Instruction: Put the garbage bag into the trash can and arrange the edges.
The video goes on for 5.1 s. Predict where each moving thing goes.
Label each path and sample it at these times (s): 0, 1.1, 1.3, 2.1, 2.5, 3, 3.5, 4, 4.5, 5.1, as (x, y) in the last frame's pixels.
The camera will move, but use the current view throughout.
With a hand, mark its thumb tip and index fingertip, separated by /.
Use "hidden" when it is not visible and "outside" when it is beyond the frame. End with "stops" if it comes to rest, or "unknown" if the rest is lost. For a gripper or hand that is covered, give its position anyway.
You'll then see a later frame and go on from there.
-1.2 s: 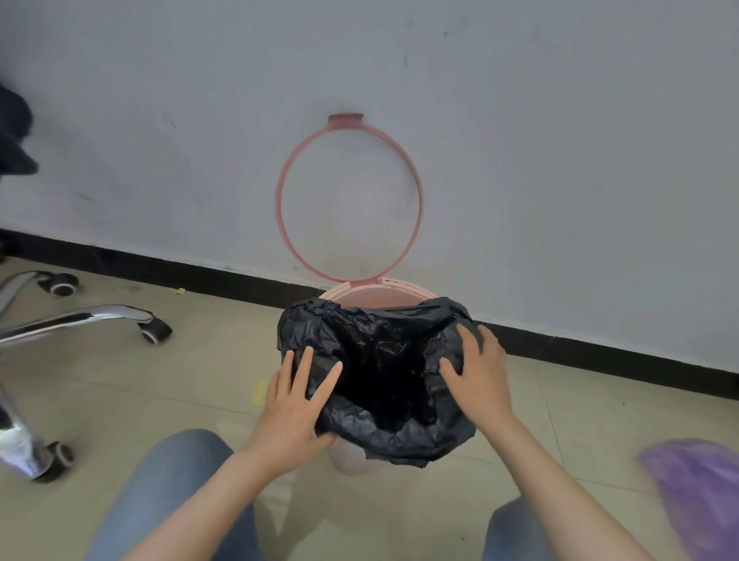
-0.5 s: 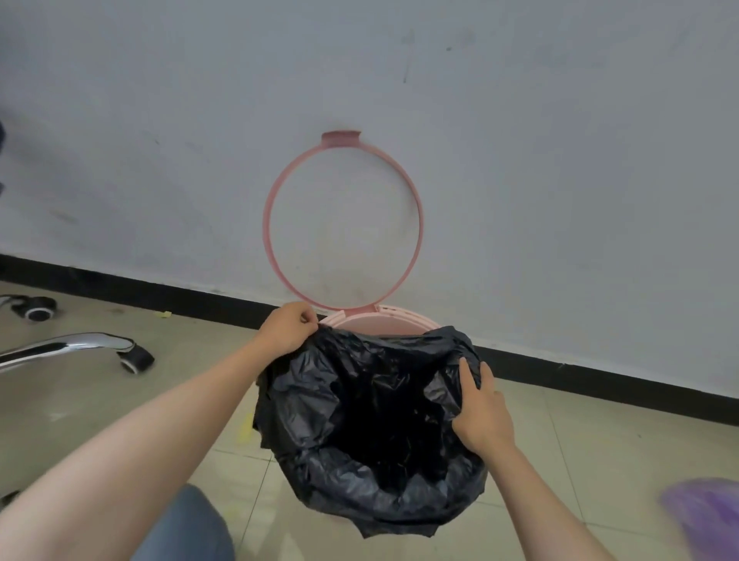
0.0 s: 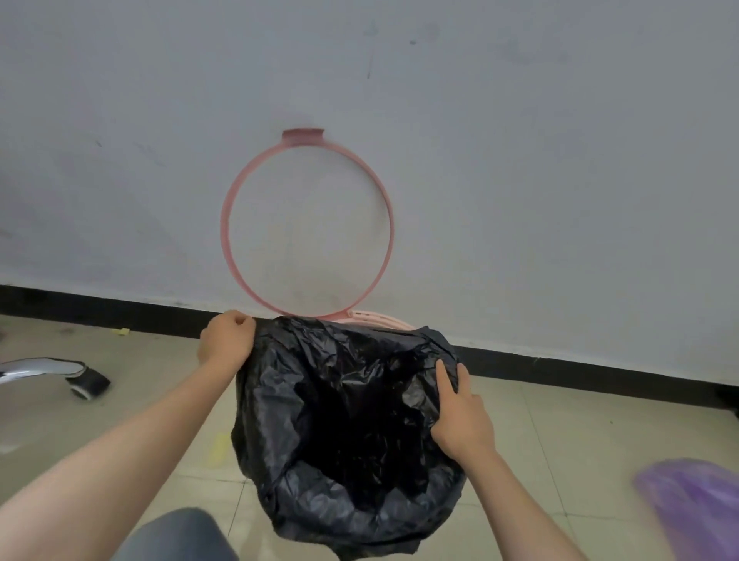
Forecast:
black garbage bag: (350, 434) (382, 458) (383, 449) (387, 461) (386, 458) (392, 460) (390, 464) (397, 463) (391, 463) (392, 414)
pink trash can retaining ring: (307, 229) (307, 229) (307, 229) (307, 229) (307, 229) (307, 229) (352, 247) (378, 277) (402, 463) (392, 412)
pink trash can: (352, 428) (382, 461) (383, 453) (388, 464) (387, 462) (392, 463) (390, 468) (397, 466) (391, 469) (389, 431)
left hand: (247, 319)/(251, 328) (289, 408)/(295, 359) (288, 411)/(300, 397) (294, 415)/(300, 401) (307, 413)/(309, 400) (315, 412)/(283, 363) (291, 424)/(302, 366) (297, 422)/(306, 372) (258, 393)/(299, 391) (293, 376)/(265, 356)
right hand: (447, 416)/(439, 353) (441, 345)/(439, 349) (422, 338)/(423, 345) (423, 342)/(434, 371) (429, 333)/(427, 376) (437, 324)/(448, 313) (417, 280)/(423, 277) (518, 288)/(487, 221) outside/(396, 532) (398, 526)/(380, 479)

